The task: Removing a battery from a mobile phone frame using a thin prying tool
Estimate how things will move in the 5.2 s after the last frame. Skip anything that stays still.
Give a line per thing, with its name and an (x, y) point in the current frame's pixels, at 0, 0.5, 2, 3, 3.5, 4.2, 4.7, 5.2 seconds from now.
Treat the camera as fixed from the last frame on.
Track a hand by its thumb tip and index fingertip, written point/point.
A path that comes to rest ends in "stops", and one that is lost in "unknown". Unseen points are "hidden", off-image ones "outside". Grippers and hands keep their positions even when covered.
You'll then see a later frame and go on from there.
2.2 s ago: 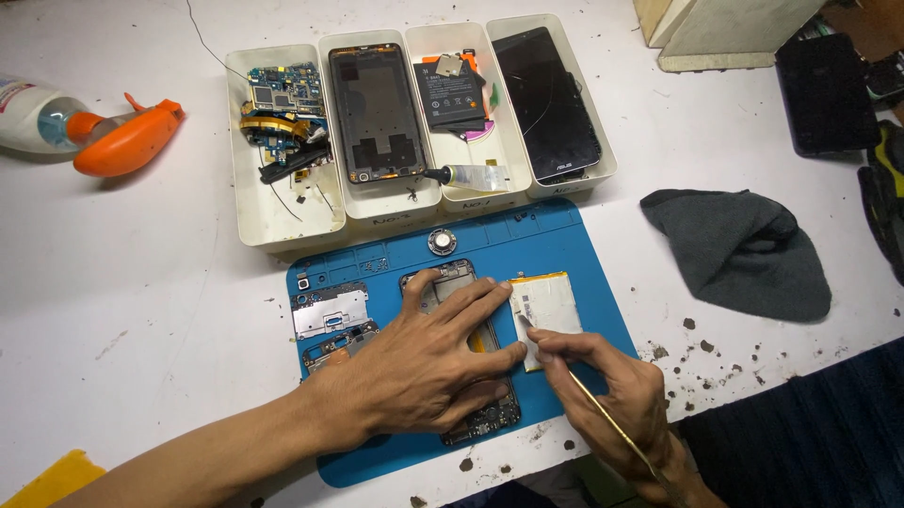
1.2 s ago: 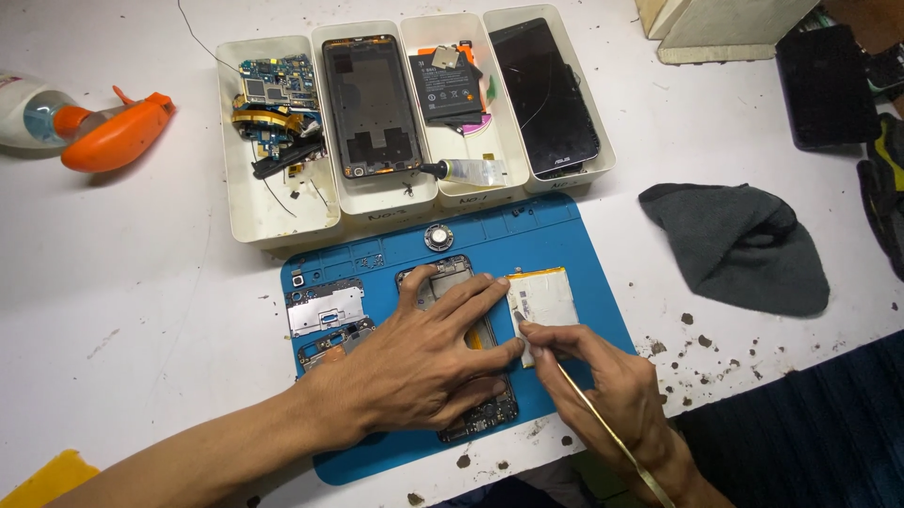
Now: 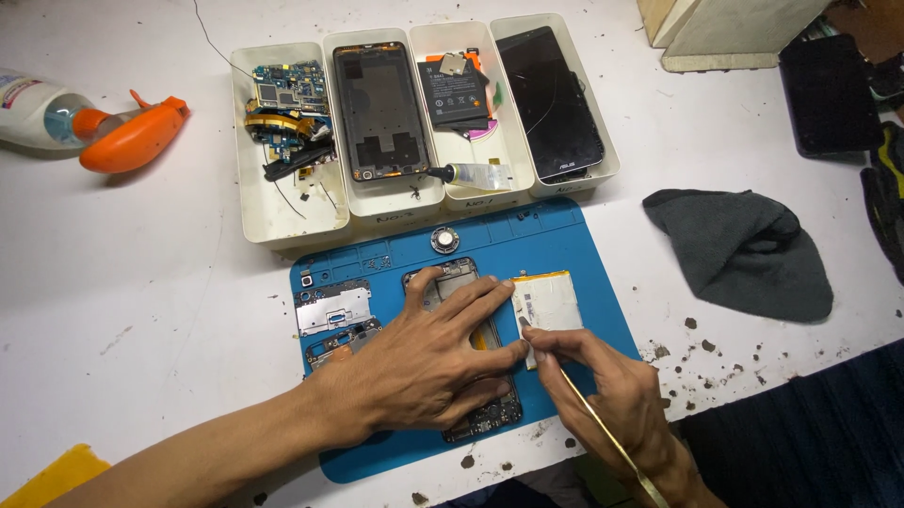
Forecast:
thin gold metal prying tool: (589, 406) (588, 404) (600, 400) (589, 406) (589, 406) (586, 404) (660, 403) (702, 414)
left hand: (504, 390)/(520, 350) (503, 391)/(520, 351) (503, 389)/(519, 351) (503, 390)/(518, 351) (502, 391)/(518, 352) (503, 391)/(517, 353) (508, 391)/(526, 353) (507, 333)/(516, 300)
right hand: (538, 355)/(534, 339) (536, 351)/(533, 333) (538, 350)/(538, 330) (537, 355)/(531, 339) (536, 355)/(531, 339) (534, 353)/(531, 335) (592, 354)/(602, 342) (651, 366)/(663, 355)

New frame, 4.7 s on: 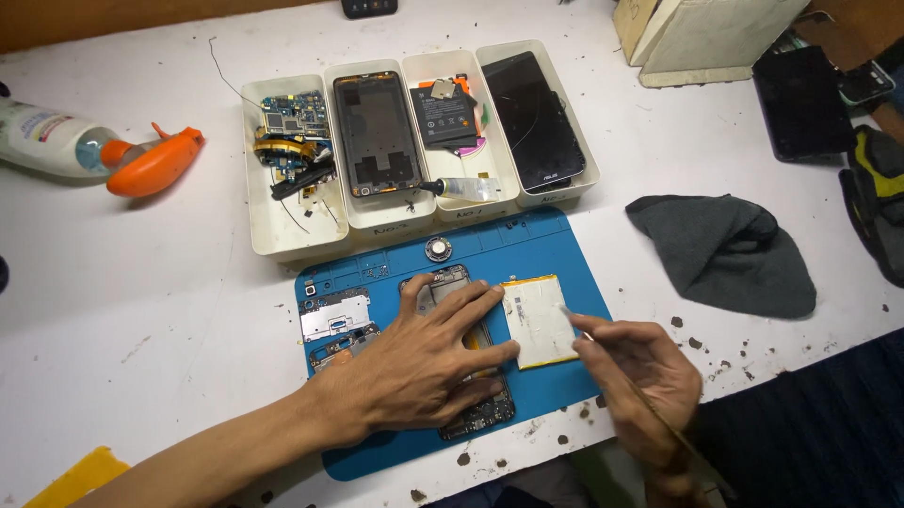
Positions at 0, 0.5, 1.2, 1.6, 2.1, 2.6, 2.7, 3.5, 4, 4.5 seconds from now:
white phone battery with yellow edges: (540, 322) (535, 318) (538, 320) (554, 340) (551, 325) (551, 328) (556, 323) (521, 316) (522, 306) (527, 312)
thin gold metal prying tool: (643, 397) (687, 408) (697, 404) (677, 387) (689, 362) (693, 365) (693, 363) (699, 263) (629, 207) (587, 186)
left hand: (498, 390)/(515, 354) (497, 335)/(505, 304) (514, 340)/(540, 264) (540, 341)/(543, 275) (518, 275)/(513, 299) (525, 285)/(538, 301) (537, 313)/(538, 287) (484, 339)/(528, 284) (481, 314)/(529, 277) (467, 295)/(521, 276)
right hand: (577, 352)/(586, 340) (637, 364)/(648, 353) (654, 363)/(629, 348) (579, 327)/(577, 296) (590, 312)/(585, 301) (585, 309)/(581, 304) (587, 308)/(584, 299) (631, 251)/(617, 280) (599, 244)/(574, 234) (574, 186)/(559, 183)

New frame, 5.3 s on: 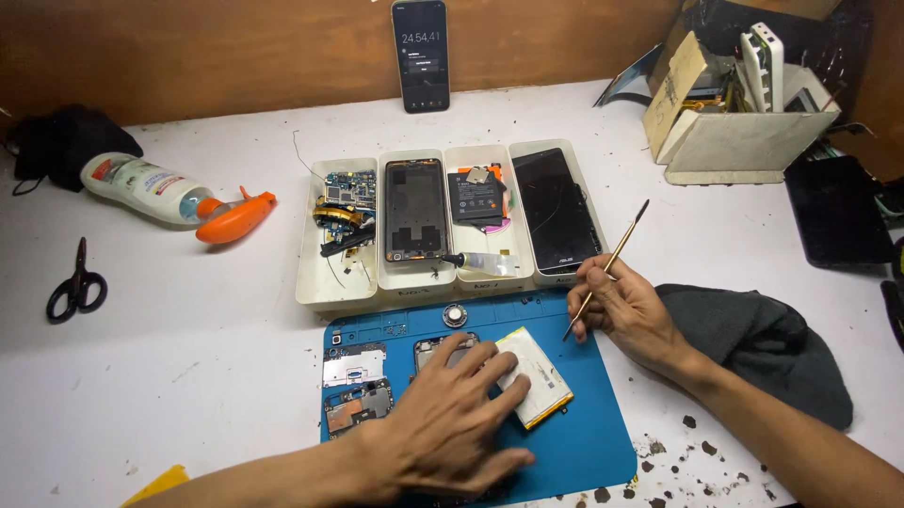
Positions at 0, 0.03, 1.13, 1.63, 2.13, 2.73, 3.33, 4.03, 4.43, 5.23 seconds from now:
white phone battery with yellow edges: (533, 377) (532, 378) (522, 368) stops
thin gold metal prying tool: (606, 270) (606, 269) (581, 292) (575, 292) (574, 293) (577, 293) (576, 294) (579, 294) (580, 291) (569, 286)
left hand: (537, 459)/(525, 384) (541, 467)/(525, 384) (518, 416)/(527, 381) stops
right hand: (592, 274)/(578, 278) (591, 275)/(578, 279) (550, 316)/(562, 293) (545, 315)/(558, 299) (544, 317)/(561, 307) (545, 319)/(563, 309) (547, 316)/(563, 310) (552, 315)/(565, 310) (550, 312)/(566, 307) (542, 309)/(548, 302)

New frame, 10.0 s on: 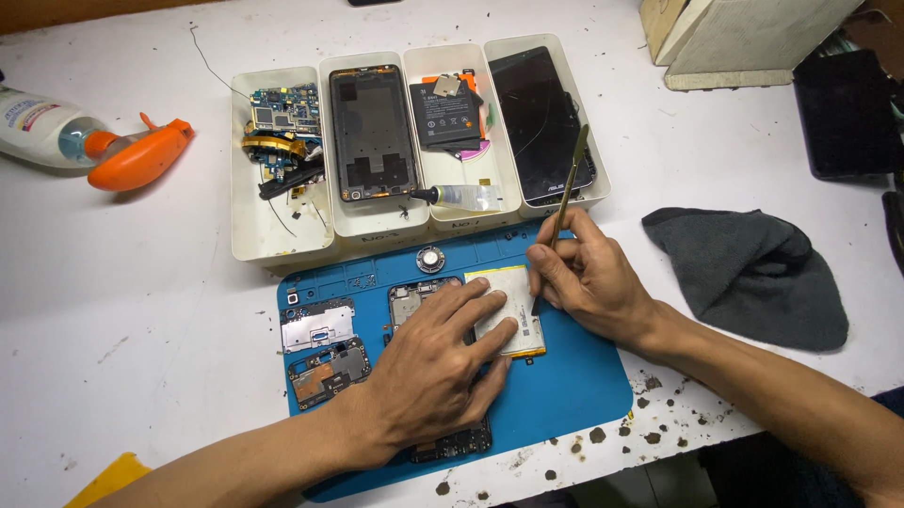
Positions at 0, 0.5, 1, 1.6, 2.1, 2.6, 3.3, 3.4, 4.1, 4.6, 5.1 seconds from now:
right hand: (531, 252)/(539, 249) (527, 255)/(534, 253) (530, 250)/(537, 250) (524, 258)/(532, 259) (528, 254)/(530, 254) (528, 257)/(532, 256) (531, 256)/(535, 256) (527, 262)/(532, 261) (529, 262)/(531, 259) (529, 257)/(532, 257) (525, 266)/(526, 264)

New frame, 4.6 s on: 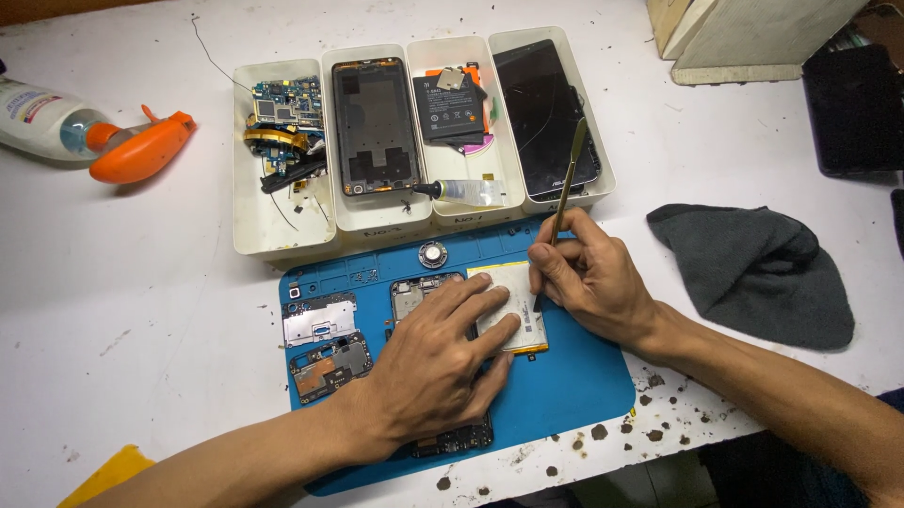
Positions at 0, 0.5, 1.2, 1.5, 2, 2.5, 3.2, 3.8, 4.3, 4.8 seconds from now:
thin gold metal prying tool: (559, 214) (549, 220) (542, 219) (549, 214) (541, 220) (572, 209) (571, 213) (572, 214) (561, 220) (569, 215)
right hand: (532, 252)/(536, 252) (528, 261)/(529, 259) (524, 259)/(523, 259) (527, 256)/(526, 256) (524, 263)/(525, 263) (542, 244)/(550, 238) (539, 252)/(552, 249) stops

